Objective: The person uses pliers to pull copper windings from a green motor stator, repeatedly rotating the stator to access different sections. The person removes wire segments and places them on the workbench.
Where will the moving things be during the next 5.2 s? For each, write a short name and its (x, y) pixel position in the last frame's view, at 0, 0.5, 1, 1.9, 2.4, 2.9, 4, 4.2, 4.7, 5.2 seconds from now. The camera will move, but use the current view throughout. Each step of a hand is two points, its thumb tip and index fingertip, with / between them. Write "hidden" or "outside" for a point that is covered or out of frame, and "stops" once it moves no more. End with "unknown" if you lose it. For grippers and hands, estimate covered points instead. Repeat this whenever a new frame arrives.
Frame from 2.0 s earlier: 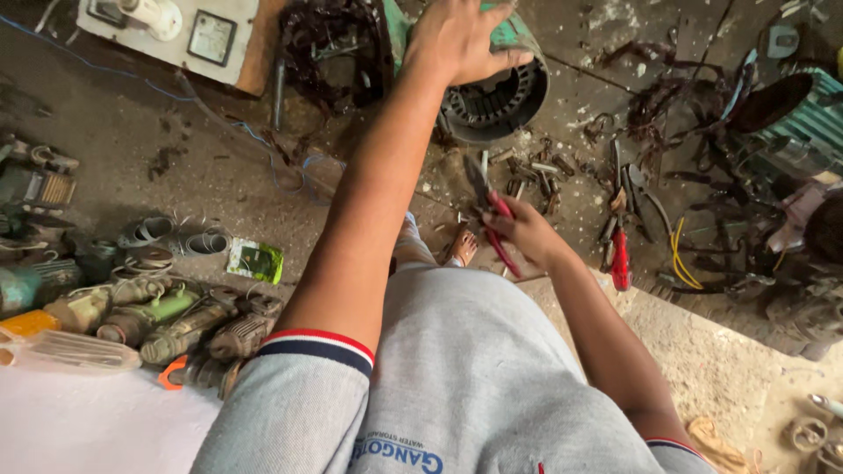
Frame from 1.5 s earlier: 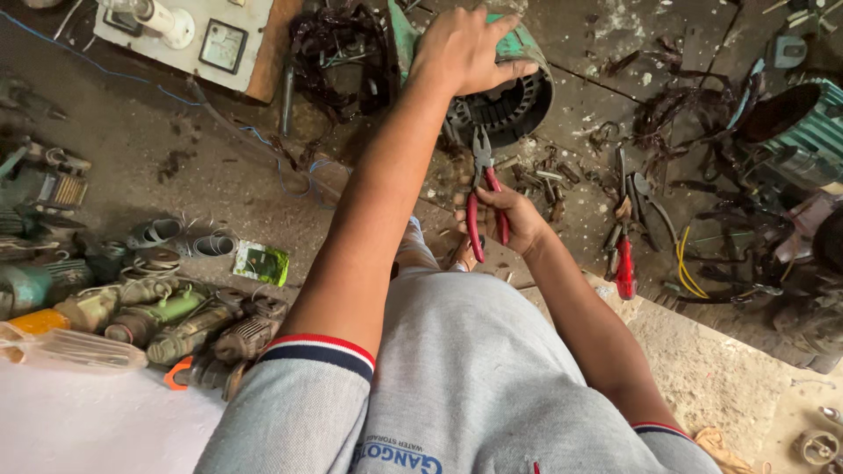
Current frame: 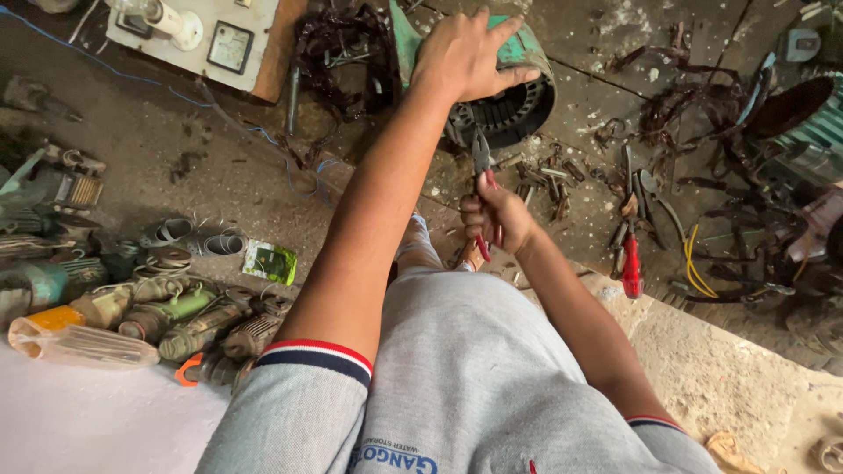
red-handled pliers: (485, 178) (486, 217) (479, 189) (469, 196) (464, 155) (463, 155) (468, 151) (470, 151) (476, 143) (488, 156)
left hand: (534, 81)/(516, 12) (530, 72)/(512, 6) (528, 65)/(510, 3) (527, 62)/(511, 6) (531, 71)/(516, 8) (529, 75)/(513, 13) (529, 55)/(515, 6) stops
right hand: (481, 176)/(483, 192) (485, 231)/(495, 225) (470, 200)/(467, 193) (462, 207)/(473, 200) (462, 161)/(453, 164) (446, 154)/(448, 169) (466, 151)/(448, 154) (459, 144)/(453, 160) (473, 146)/(484, 152) (478, 163)/(477, 160)

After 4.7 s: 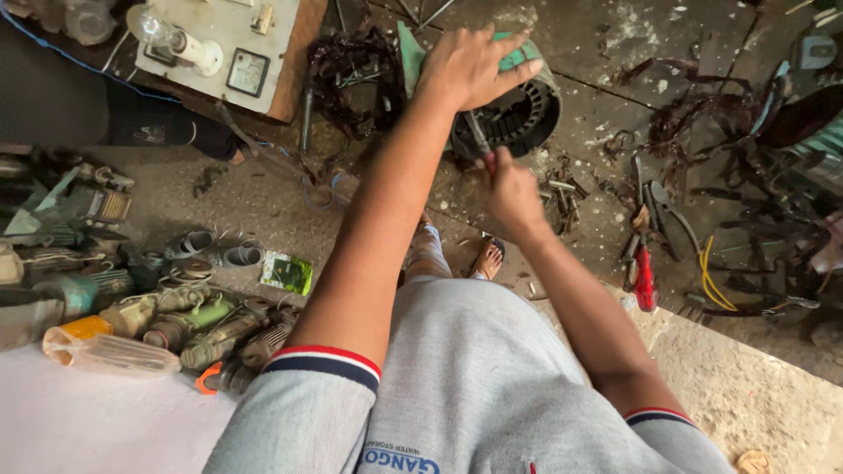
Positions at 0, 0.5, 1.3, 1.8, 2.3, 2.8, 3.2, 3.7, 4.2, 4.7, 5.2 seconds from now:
red-handled pliers: (486, 155) (498, 167) (519, 160) (529, 156) (511, 150) (499, 157) (490, 163) (503, 166) (492, 157) (484, 162) (496, 162)
left hand: (536, 72)/(523, 31) (536, 72)/(522, 27) (546, 75)/(531, 28) (548, 79)/(531, 28) (546, 81)/(532, 29) (544, 81)/(531, 33) (541, 72)/(525, 29) (536, 62)/(523, 28) stops
right hand: (483, 158)/(494, 163) (488, 175)/(487, 171) (510, 171)/(506, 165) (515, 152)/(514, 156) (506, 159)/(519, 154) (485, 164)/(500, 164) (480, 189)/(492, 151) (506, 197)/(517, 182) (506, 165)/(491, 164) (482, 181)/(492, 176) (499, 176)/(490, 179)

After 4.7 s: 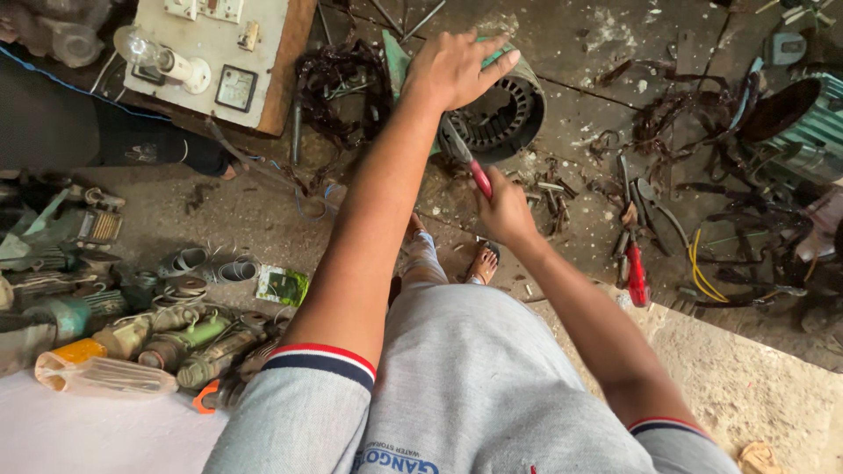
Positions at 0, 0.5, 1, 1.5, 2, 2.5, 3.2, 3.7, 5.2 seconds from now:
green motor stator: (485, 100) (486, 102) (488, 103) (489, 101) (488, 101) (488, 100) (488, 102) (488, 103) (469, 136)
red-handled pliers: (474, 167) (486, 166) (484, 167) (483, 161) (488, 157) (511, 152) (483, 172) (487, 168) (588, 273)
left hand: (515, 62)/(503, 34) (517, 64)/(504, 35) (517, 68)/(505, 36) (519, 66)/(505, 35) (518, 63)/(505, 33) (519, 59)/(506, 31) (519, 62)/(505, 31) (521, 70)/(508, 36) (486, 177)/(502, 73)
right hand: (473, 186)/(483, 180) (489, 179)/(481, 183) (495, 178)/(478, 183) (476, 179)/(480, 184) (493, 182)/(501, 157) (519, 171)/(523, 155) (484, 179)/(478, 190) (497, 194)/(501, 177) (581, 287)/(583, 275)

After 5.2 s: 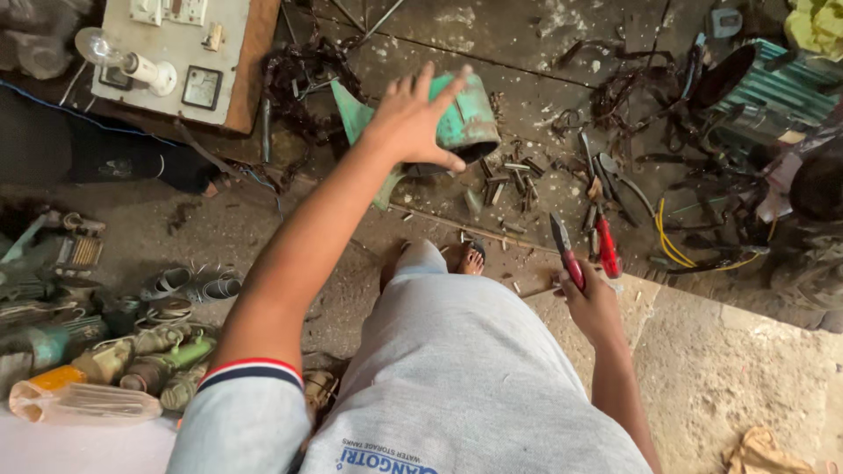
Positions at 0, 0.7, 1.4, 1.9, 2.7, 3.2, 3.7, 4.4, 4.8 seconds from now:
green motor stator: (437, 128) (446, 143) (444, 147) (432, 139) (432, 109) (433, 101) (428, 98) (423, 81) (426, 84)
red-handled pliers: (568, 258) (535, 249) (541, 189) (510, 159) (550, 208) (472, 186) (458, 171) (459, 152) (460, 164)
left hand: (458, 168)/(465, 65) (358, 117)/(380, 110) (495, 94)/(469, 92) (441, 69)/(417, 116) (369, 69)/(368, 64) (449, 101)/(451, 30) (433, 97)/(453, 50) (421, 51)/(437, 7) (432, 61)/(443, 18)
right hand: (561, 272)/(563, 261) (528, 269)/(538, 255) (508, 201)/(535, 195) (509, 155)/(514, 130) (536, 229)/(551, 217) (472, 210)/(472, 197) (471, 199)/(461, 173) (470, 162)/(461, 155) (471, 171)/(459, 176)

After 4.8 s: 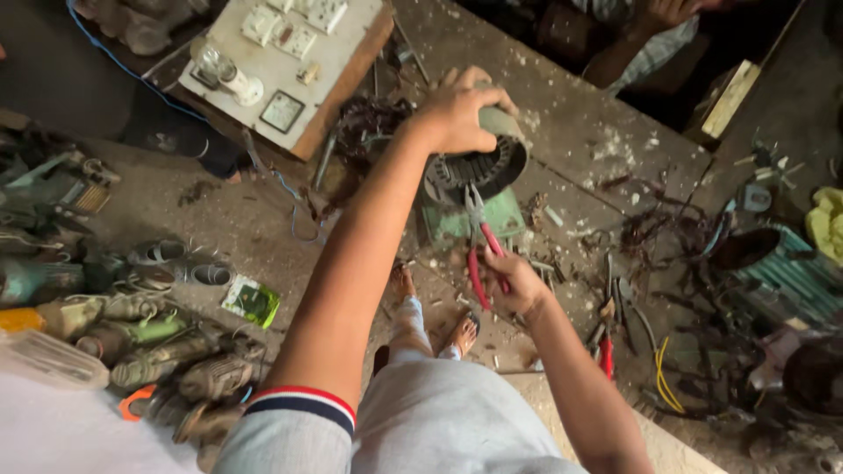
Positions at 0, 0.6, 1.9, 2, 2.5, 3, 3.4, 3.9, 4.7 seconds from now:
red-handled pliers: (481, 237) (477, 244) (508, 214) (503, 213) (492, 219) (477, 231) (491, 220) (481, 218) (465, 227)
right hand: (489, 246)/(476, 247) (475, 260)/(480, 243) (510, 225)/(505, 231) (500, 228)/(507, 242) (502, 234)/(507, 222) (479, 246)/(472, 241) (497, 229)/(492, 231) (488, 237)/(492, 226) (474, 240)/(466, 243)

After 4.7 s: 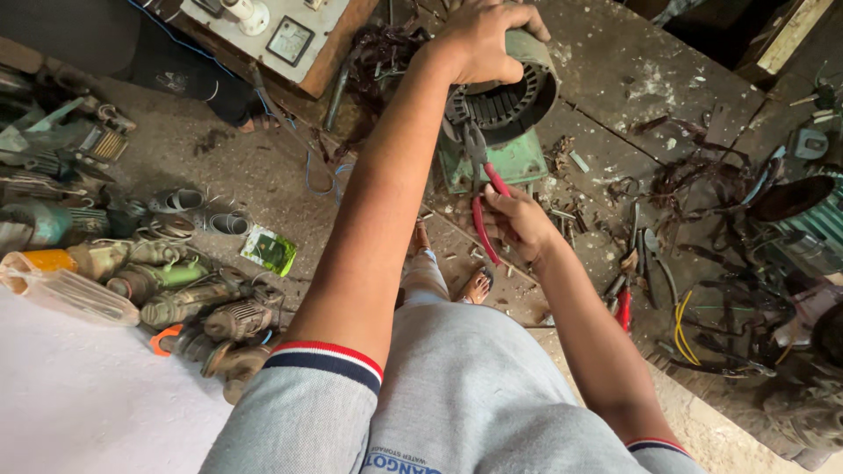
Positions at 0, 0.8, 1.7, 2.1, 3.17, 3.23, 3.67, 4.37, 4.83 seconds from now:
red-handled pliers: (483, 176) (491, 174) (494, 185) (509, 179) (503, 167) (508, 173) (510, 187) (568, 276) (587, 327)
left hand: (513, 68)/(536, 30) (514, 72)/(535, 35) (516, 71)/(537, 32) (516, 71)/(537, 34) (510, 67)/(540, 29) (513, 68)/(541, 30) (512, 81)/(538, 40) (569, 57)/outside (492, 131)/(479, 63)
right hand: (492, 191)/(484, 194) (501, 189)/(489, 199) (496, 207)/(485, 199) (519, 191)/(508, 194) (497, 186)/(498, 185) (501, 192)/(499, 192) (510, 202)/(502, 204) (561, 289)/(560, 282) (577, 338)/(577, 331)

